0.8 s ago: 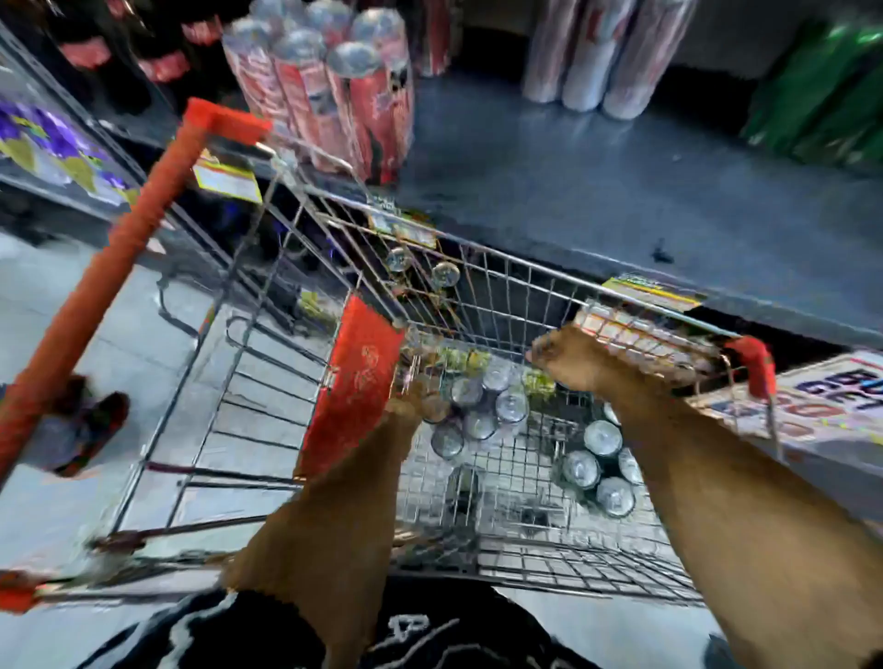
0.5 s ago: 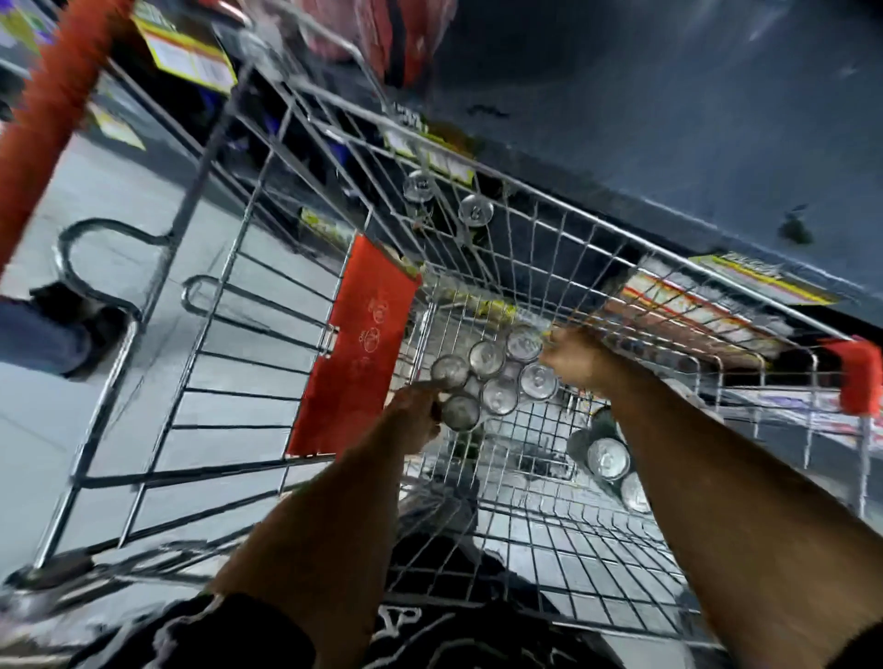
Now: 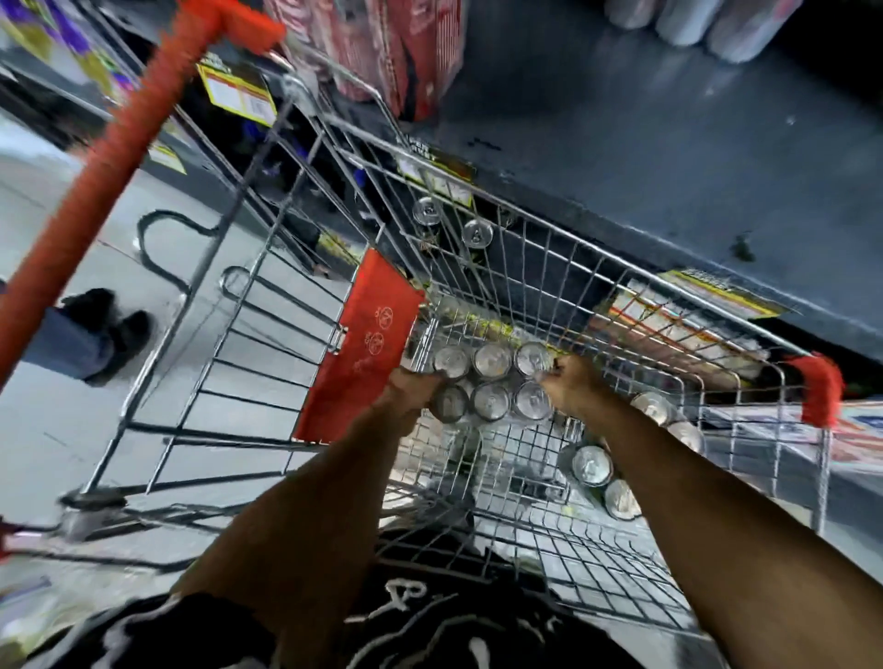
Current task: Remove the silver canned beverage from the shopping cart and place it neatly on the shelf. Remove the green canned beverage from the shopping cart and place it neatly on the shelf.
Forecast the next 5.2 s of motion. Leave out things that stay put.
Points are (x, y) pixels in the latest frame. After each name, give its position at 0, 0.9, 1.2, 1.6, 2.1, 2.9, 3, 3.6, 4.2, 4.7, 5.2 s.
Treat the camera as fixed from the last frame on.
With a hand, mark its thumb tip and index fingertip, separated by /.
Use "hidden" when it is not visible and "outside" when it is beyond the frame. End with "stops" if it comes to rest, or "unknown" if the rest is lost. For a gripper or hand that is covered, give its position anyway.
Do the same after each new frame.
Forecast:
silver Diet Coke six-pack: (491, 382) (723, 136) (632, 53) (630, 44) (629, 53) (677, 70) (675, 73) (660, 81) stops
green can six-pack: (628, 455) (628, 455) (628, 455) (628, 455) (628, 455) (628, 455) (628, 455) (628, 455) (634, 450) (613, 459) (637, 403)
left hand: (444, 379)/(435, 383) outside outside (548, 91)/(535, 71) (522, 137)/(529, 91) (566, 149)/(565, 103) (568, 151)/(565, 103) (557, 242)/(525, 202) (575, 436)/(546, 426) (588, 506)/(579, 503) (589, 368)/(582, 377)
right hand: (536, 375)/(544, 374) outside outside (607, 181)/(694, 107) (611, 169)/(684, 119) (659, 185)/(729, 142) (659, 184)/(725, 145) (708, 318)/(737, 269) (675, 438)/(683, 380) (655, 456)/(662, 438) (699, 398)/(713, 379)

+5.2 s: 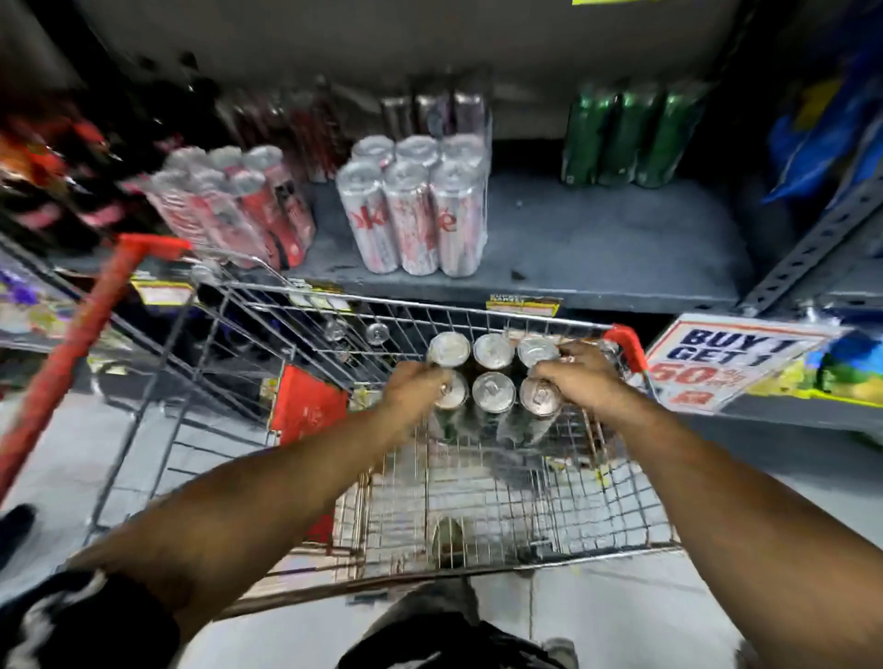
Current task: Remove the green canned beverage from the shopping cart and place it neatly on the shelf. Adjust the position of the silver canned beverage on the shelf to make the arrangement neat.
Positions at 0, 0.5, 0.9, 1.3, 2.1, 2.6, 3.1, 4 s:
green can six-pack: (493, 390) (586, 229) (579, 207) (582, 209) (658, 211) stops
left hand: (454, 380)/(451, 388) (534, 212)/(511, 215) (549, 200)/(530, 205) (540, 258)/(516, 244) (605, 258)/(583, 243) (597, 259)/(579, 243) (465, 293)/(457, 290) (373, 256)/(371, 235)
right hand: (526, 370)/(543, 360) (614, 198)/(642, 181) (608, 183)/(655, 159) (604, 254)/(640, 216) (679, 256)/(722, 224) (673, 255)/(715, 223) (585, 320)/(595, 298) (448, 262)/(465, 227)

